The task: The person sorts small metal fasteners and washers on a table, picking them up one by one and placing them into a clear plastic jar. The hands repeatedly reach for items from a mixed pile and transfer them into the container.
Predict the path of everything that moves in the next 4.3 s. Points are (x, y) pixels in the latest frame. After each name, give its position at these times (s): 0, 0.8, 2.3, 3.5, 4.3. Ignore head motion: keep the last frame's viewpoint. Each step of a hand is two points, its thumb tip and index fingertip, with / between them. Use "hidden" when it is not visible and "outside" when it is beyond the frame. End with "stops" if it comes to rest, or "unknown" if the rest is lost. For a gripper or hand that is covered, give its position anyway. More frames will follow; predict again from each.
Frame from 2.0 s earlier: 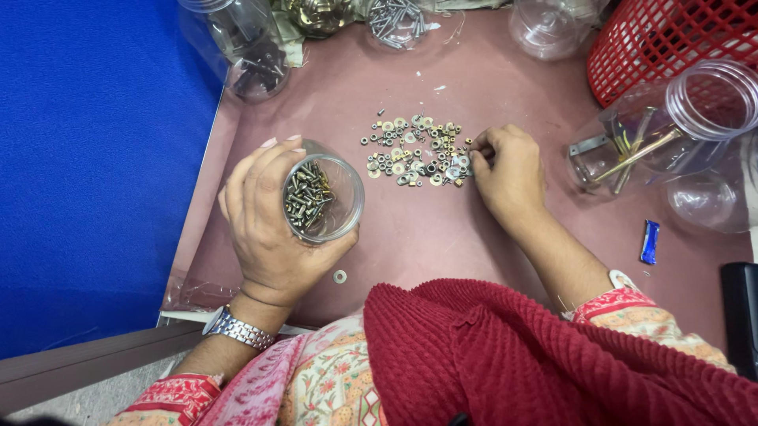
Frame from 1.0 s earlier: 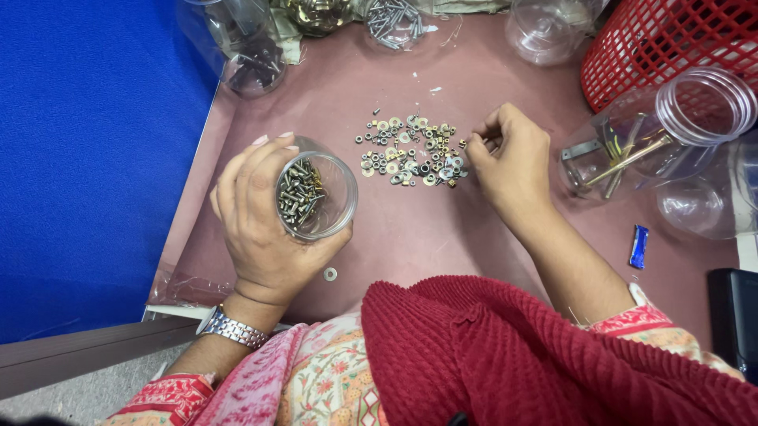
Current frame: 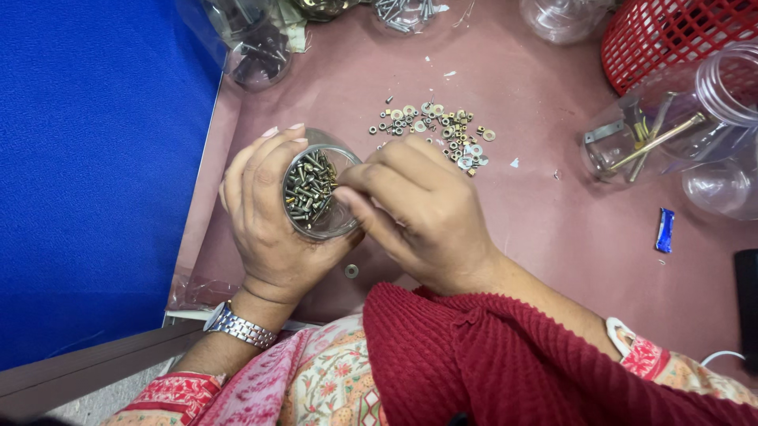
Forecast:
clear plastic jar of dark screws: (321, 188) (325, 191) (303, 186) stops
left hand: (367, 210)/(299, 145) (355, 213)/(303, 149) (343, 204)/(270, 138) (344, 208)/(279, 142) (342, 208)/(277, 141)
right hand: (343, 196)/(350, 185) (496, 183)/(484, 160) (489, 137)/(470, 122) (496, 133)/(482, 125) (475, 135)/(460, 131)

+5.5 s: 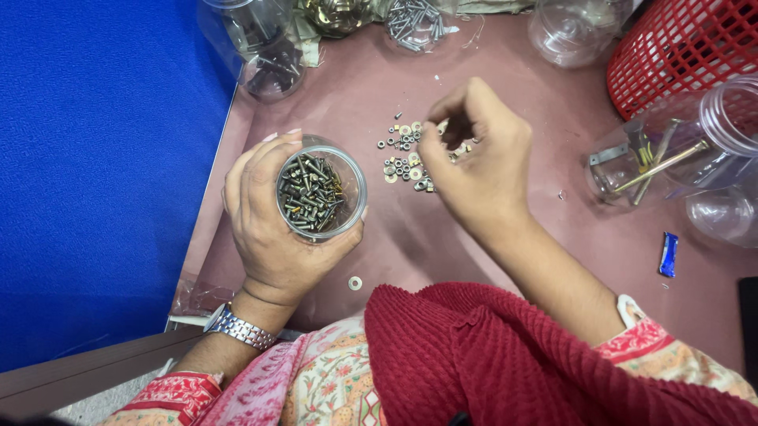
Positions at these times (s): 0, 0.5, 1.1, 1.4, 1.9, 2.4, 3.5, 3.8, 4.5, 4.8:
right hand: (429, 128)/(441, 126) (332, 210)/(324, 184) (452, 170)/(441, 149) (474, 160)/(455, 131) (474, 157)/(455, 146) (454, 135)/(450, 126) (365, 162)/(372, 148) (328, 213)/(319, 183) (460, 160)/(449, 145) (449, 164)/(438, 150)

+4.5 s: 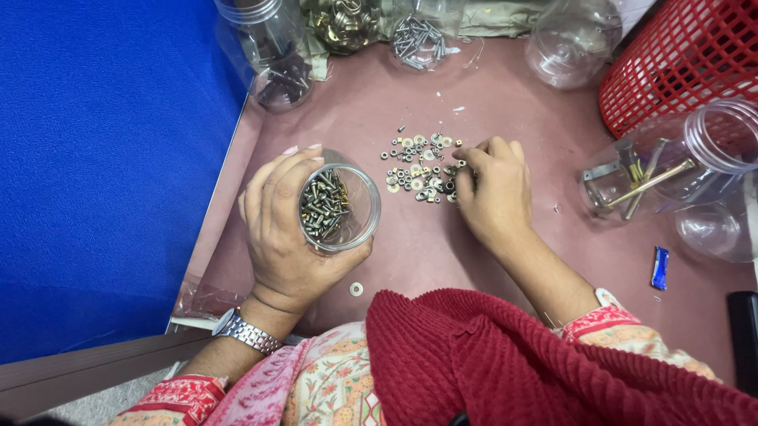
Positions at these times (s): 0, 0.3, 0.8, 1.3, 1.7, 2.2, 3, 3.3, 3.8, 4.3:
clear plastic jar of dark screws: (338, 204) (333, 204) (345, 213) (349, 216) (350, 215) (342, 214) (354, 210) (355, 209) (350, 207) (348, 208)
left hand: (365, 229)/(320, 163) (361, 229)/(311, 159) (370, 240)/(326, 169) (374, 246)/(332, 175) (375, 243)/(334, 173) (374, 239)/(331, 172) (376, 237)/(334, 169) (379, 237)/(337, 166) (375, 233)/(331, 166) (373, 235)/(329, 166)
right hand: (468, 172)/(457, 158) (457, 176)/(447, 162) (446, 170)/(450, 162) (458, 162)/(462, 162) (422, 149)/(425, 135) (350, 217)/(358, 197) (468, 186)/(461, 171) (472, 182)/(457, 156) (467, 170)/(452, 156) (453, 157)/(454, 153)

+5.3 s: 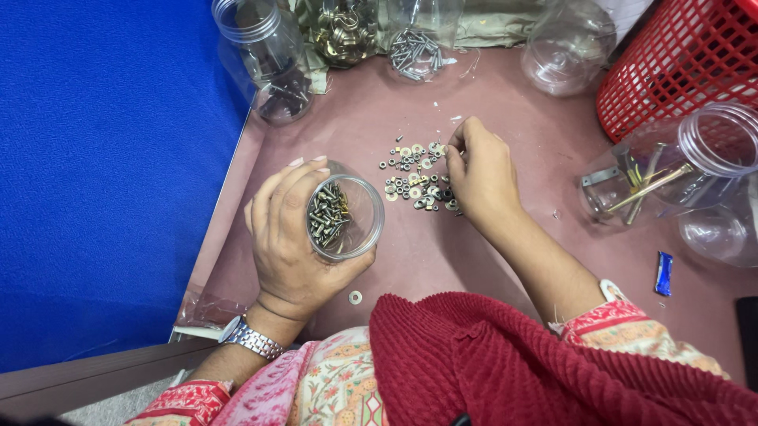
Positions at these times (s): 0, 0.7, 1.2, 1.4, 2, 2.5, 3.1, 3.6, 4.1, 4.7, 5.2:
left hand: (367, 241)/(326, 174) (375, 236)/(322, 173) (364, 238)/(319, 174) (365, 238)/(320, 174) (358, 228)/(307, 165) (362, 233)/(311, 167) (364, 236)/(316, 170) (366, 237)/(317, 170) (380, 236)/(327, 174) (368, 238)/(324, 174) (366, 237)/(321, 173)
right hand: (450, 151)/(460, 148) (342, 225)/(335, 199) (453, 159)/(444, 147) (476, 173)/(460, 152) (461, 171)/(436, 154) (439, 158)/(443, 155) (440, 155)/(445, 152) (373, 185)/(381, 164) (334, 240)/(344, 215) (438, 188)/(429, 173) (455, 169)/(439, 151)

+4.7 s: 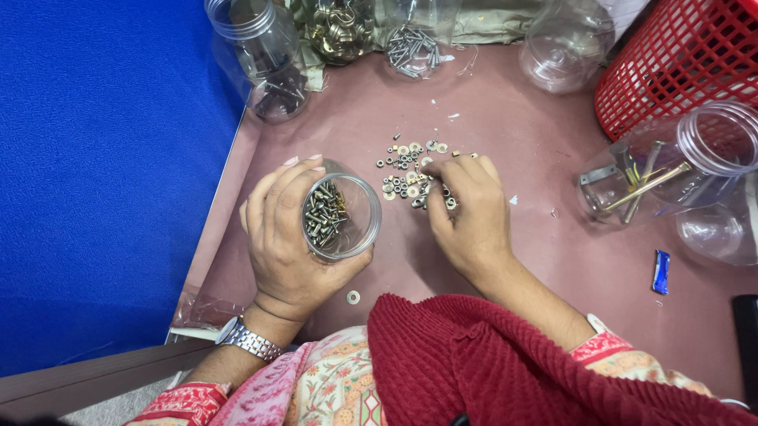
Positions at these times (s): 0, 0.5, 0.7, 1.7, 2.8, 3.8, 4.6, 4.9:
right hand: (436, 186)/(427, 171) (453, 167)/(437, 149) (443, 165)/(428, 152) (442, 131)/(443, 126) (339, 219)/(341, 202) (443, 164)/(426, 150) (424, 159)/(419, 153) (423, 161)/(425, 155)

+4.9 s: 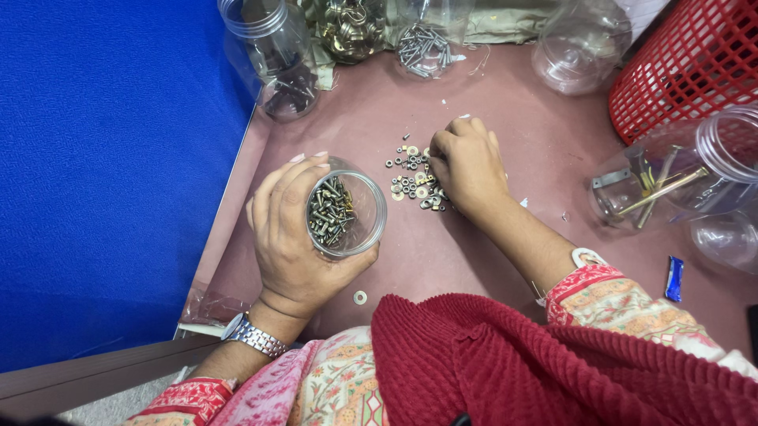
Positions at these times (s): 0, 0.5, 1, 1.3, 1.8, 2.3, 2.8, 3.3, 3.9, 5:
left hand: (370, 236)/(325, 170) (373, 235)/(323, 167) (382, 236)/(323, 173) (381, 235)/(324, 174) (368, 240)/(322, 171) (371, 239)/(325, 171) (367, 234)/(320, 167) (369, 237)/(320, 171) (362, 233)/(312, 167) (370, 232)/(310, 167)
right hand: (432, 162)/(434, 156) (405, 172)/(408, 164) (335, 229)/(348, 211) (339, 225)/(347, 204) (436, 192)/(431, 175) (433, 183)/(412, 161) (437, 172)/(430, 160) (417, 153)/(414, 149) (423, 164)/(419, 158) (346, 233)/(346, 204)

